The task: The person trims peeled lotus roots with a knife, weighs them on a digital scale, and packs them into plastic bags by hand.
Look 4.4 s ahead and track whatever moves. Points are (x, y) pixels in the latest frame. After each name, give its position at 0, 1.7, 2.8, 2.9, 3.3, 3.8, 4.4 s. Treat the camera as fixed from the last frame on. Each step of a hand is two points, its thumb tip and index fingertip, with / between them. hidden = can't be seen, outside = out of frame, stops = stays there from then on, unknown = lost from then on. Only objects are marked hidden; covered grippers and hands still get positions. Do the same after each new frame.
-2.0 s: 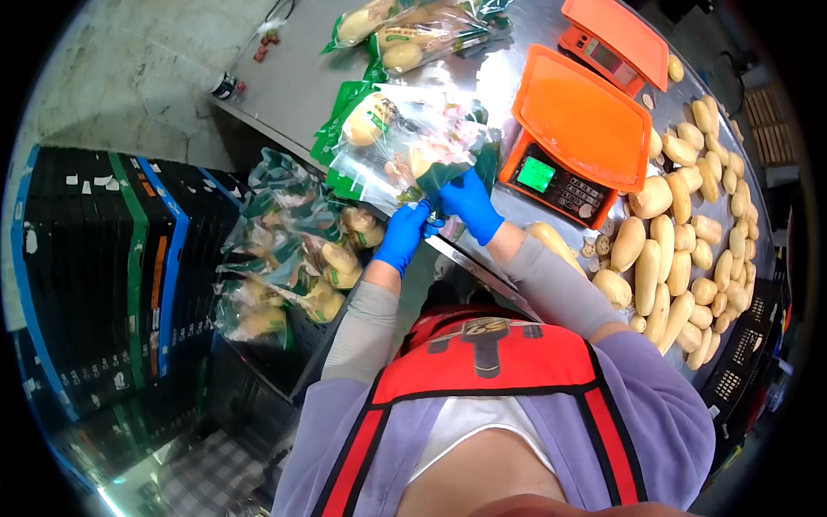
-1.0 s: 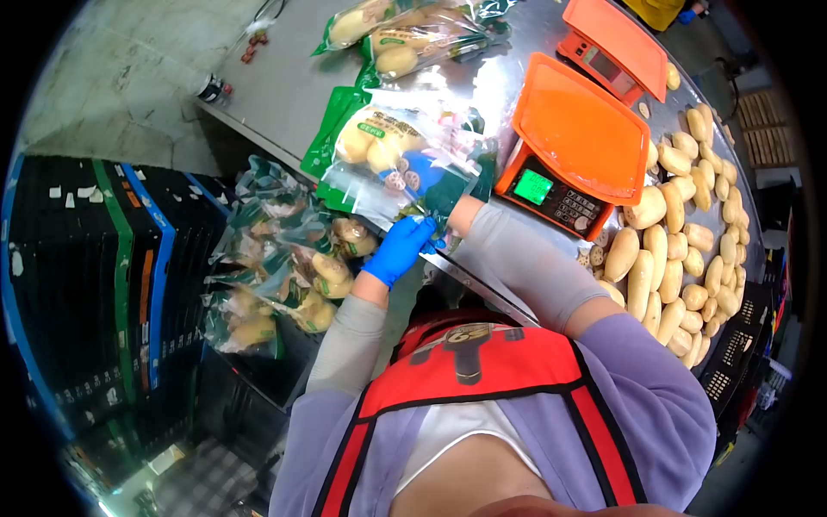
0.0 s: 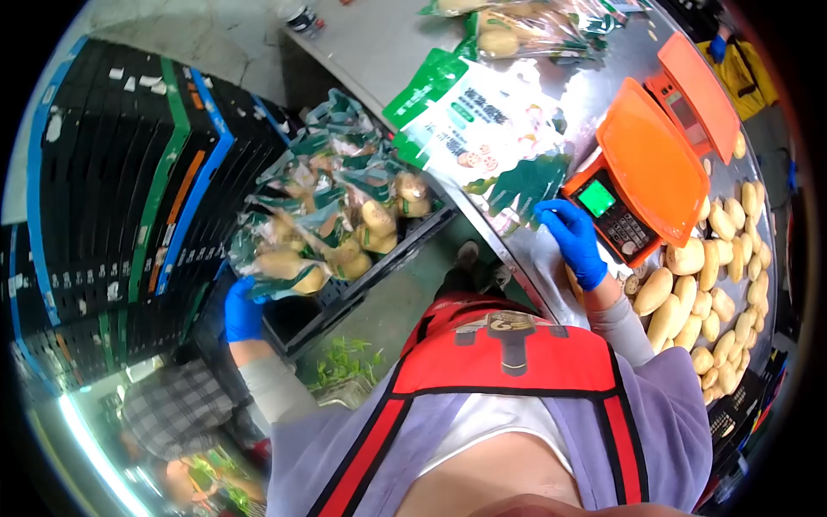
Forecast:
left hand: (248, 277)/(253, 270) (514, 183)/(516, 163) unknown
right hand: (545, 217)/(538, 209) (701, 396)/(706, 373) (677, 384)/(694, 393) (679, 383)/(694, 388) (703, 381)/(706, 388) (727, 371)/(719, 384) (730, 372)/(722, 391)

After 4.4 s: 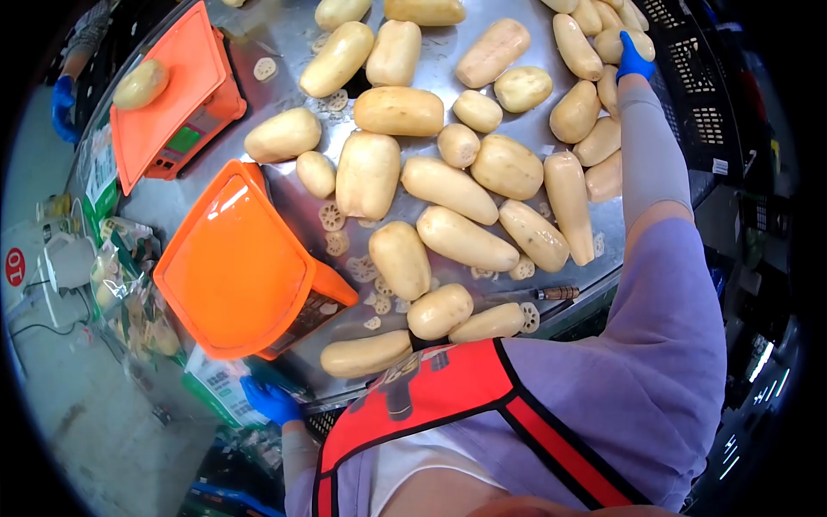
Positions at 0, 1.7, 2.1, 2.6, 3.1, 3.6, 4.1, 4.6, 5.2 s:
large thick peeled lotus root: (623, 45) (225, 264) (225, 264) (225, 264) (222, 262) (255, 391) (268, 384) (256, 392) (274, 385)
left hand: (266, 385)/(246, 378) (268, 385)/(248, 379) (267, 395)/(246, 391) (281, 402)/(261, 400) (280, 394)/(269, 395) (259, 391)/(264, 390) (240, 406)/(241, 403) (240, 430)/(223, 416) (231, 423)/(228, 408)
right hand: (618, 31)/(642, 50) (313, 366)/(257, 337) (442, 200)/(450, 177) (360, 250)/(353, 233) (238, 316)/(200, 288) (252, 410)/(243, 404) (257, 397)/(255, 401) (250, 402)/(246, 405) (275, 410)/(266, 393)

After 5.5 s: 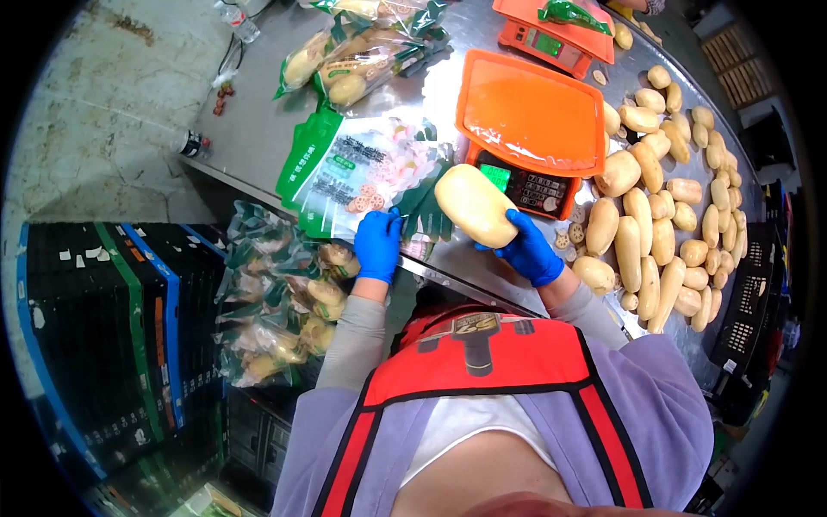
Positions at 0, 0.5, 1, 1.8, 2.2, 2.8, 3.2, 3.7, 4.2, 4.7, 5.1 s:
large thick peeled lotus root: (476, 206) (431, 216) (435, 178) (396, 200) (372, 202) (265, 314) (274, 373) (274, 350) (299, 409) (267, 369) hidden
green and clear printed plastic bag: (368, 178) (371, 176) (388, 153) (401, 196) (394, 206) (286, 316) (277, 368) (277, 347) (302, 417) (280, 372) (282, 365)
left hand: (403, 220)/(394, 219) (379, 206)/(380, 210) (430, 214)/(425, 209) (392, 205)/(391, 193) (384, 227)/(382, 206) (261, 334)/(271, 309) (282, 394)/(253, 361) (280, 376)/(254, 335) (287, 402)/(293, 410) (271, 363)/(285, 366) (266, 355)/(269, 356)
right hand: (510, 211)/(485, 206) (453, 216)/(442, 210) (467, 181)/(449, 179) (430, 237)/(407, 218) (403, 241)/(390, 220) (414, 262)/(412, 262) (482, 204)/(477, 160) (476, 221)/(476, 219) (359, 274)/(347, 254) (313, 275)/(323, 266) (302, 266)/(303, 258)

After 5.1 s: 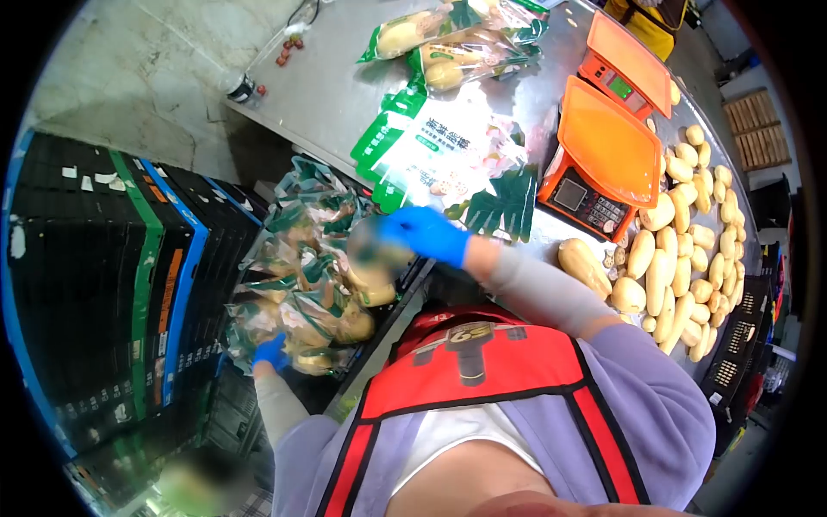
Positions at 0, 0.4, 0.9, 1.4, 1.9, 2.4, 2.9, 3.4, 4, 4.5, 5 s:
grape: (261, 90) (261, 90) (261, 90) (256, 93) (313, 67) (467, 85) (651, 201) (701, 278) (690, 261) stops
left hand: (279, 336)/(282, 337) (286, 210)/(252, 188) (265, 109)/(253, 102) (262, 91)/(252, 90) (310, 68)/(311, 64) (460, 89)/(463, 71) (644, 214)/(651, 180) (681, 283)/(705, 268) (684, 261)/(687, 245) (682, 260)/(685, 238) (681, 248)/(689, 237)
right hand: (387, 240)/(382, 232) (522, 233)/(516, 223) (550, 227)/(544, 218) (534, 208)/(529, 204) (521, 179)/(515, 174) (518, 114)/(511, 99) (664, 221)/(667, 208) (704, 286)/(708, 282) (696, 272)/(698, 271) (698, 272)/(702, 267) (688, 270)/(689, 267)

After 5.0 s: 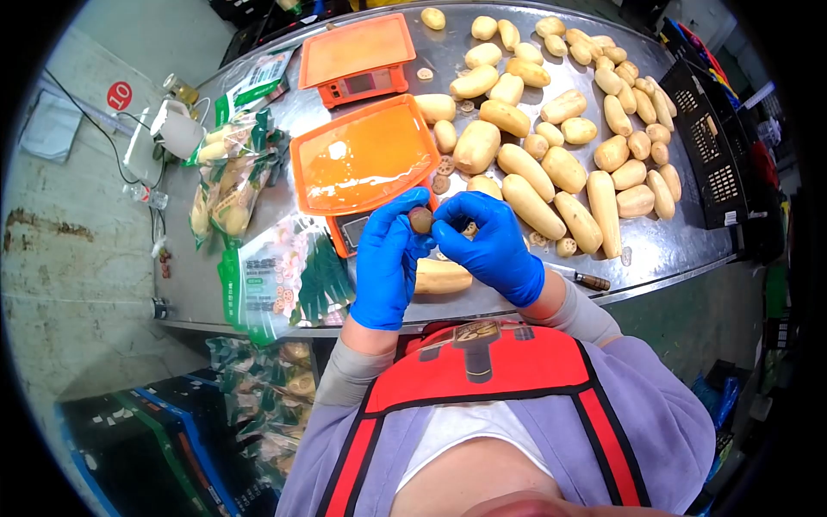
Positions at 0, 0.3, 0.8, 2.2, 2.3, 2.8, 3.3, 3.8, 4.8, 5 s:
grape: (421, 220) (424, 217) (405, 219) (415, 215) (415, 211) (409, 223) (513, 485) hidden hidden hidden
dark red grape skin: hidden hidden hidden hidden hidden (438, 231) (545, 253) (515, 246) stops
left hand: (404, 219)/(412, 194) (427, 234)/(425, 197) (400, 217)/(414, 199) (404, 221)/(402, 192) (413, 224)/(410, 188) (409, 228)/(416, 198) (469, 484)/(513, 496) (506, 482)/(562, 467) (485, 481)/(531, 477) (483, 492)/(525, 489)
right hand: (435, 229)/(437, 223) (435, 228)/(433, 226) (444, 218)/(444, 215) (435, 223)/(432, 215) (435, 222)/(432, 215) (453, 235)/(446, 228) (542, 249)/(549, 258) (522, 249)/(514, 244) stops

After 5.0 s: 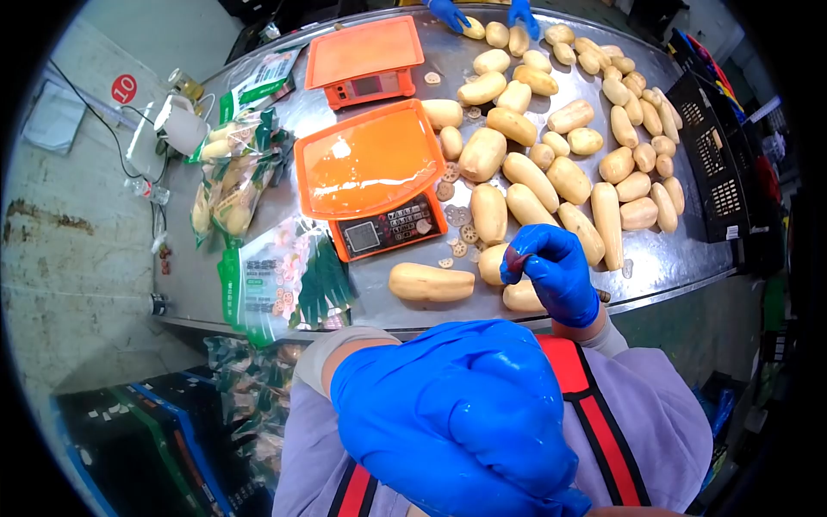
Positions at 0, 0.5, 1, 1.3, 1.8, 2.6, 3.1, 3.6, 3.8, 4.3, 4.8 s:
dark red grape skin: (514, 261) (508, 277) (522, 344) hidden hidden hidden hidden hidden hidden hidden hidden
left hand: (487, 513)/(528, 511) (495, 279)/(501, 257) (492, 341)/(512, 323) (478, 299)/(492, 284) (550, 257)/(557, 244) (601, 284)/(609, 269) (513, 241)/(511, 232) (576, 236)/(565, 211) (577, 246)/(552, 215) (580, 244)/(560, 214) (595, 234)/(578, 201)
right hand: (522, 266)/(515, 259) (529, 278)/(519, 269) (527, 349)/(519, 345) (535, 390)/(533, 385) (678, 341)/(674, 337) (603, 269)/(593, 267) (668, 242)/(664, 239) (678, 164)/(684, 155) (668, 142)/(674, 137) (655, 131)/(667, 120) (663, 148)/(665, 130)

